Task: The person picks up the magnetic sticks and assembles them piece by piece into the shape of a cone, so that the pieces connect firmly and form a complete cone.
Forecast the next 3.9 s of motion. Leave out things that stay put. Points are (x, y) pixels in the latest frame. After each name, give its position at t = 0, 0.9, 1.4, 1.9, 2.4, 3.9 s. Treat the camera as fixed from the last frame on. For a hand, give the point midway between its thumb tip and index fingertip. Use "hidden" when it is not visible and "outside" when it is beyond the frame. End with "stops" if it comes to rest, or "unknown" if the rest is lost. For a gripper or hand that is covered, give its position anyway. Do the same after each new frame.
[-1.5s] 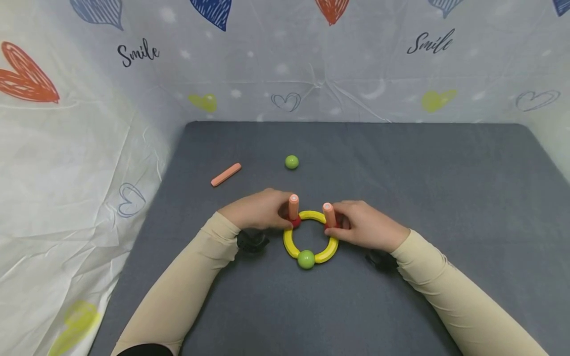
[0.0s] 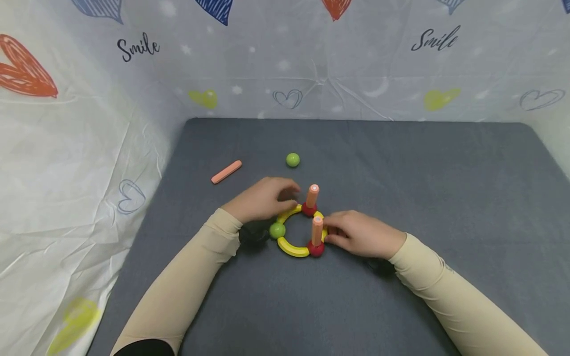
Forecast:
peach magnetic stick: (226, 172) (241, 172) (271, 183) (286, 201) stops
left hand: (295, 197) (244, 173) (275, 184) (286, 203) (279, 208) (292, 168)
right hand: (319, 238) (318, 239) (318, 240) (319, 239) (318, 238) (307, 206)

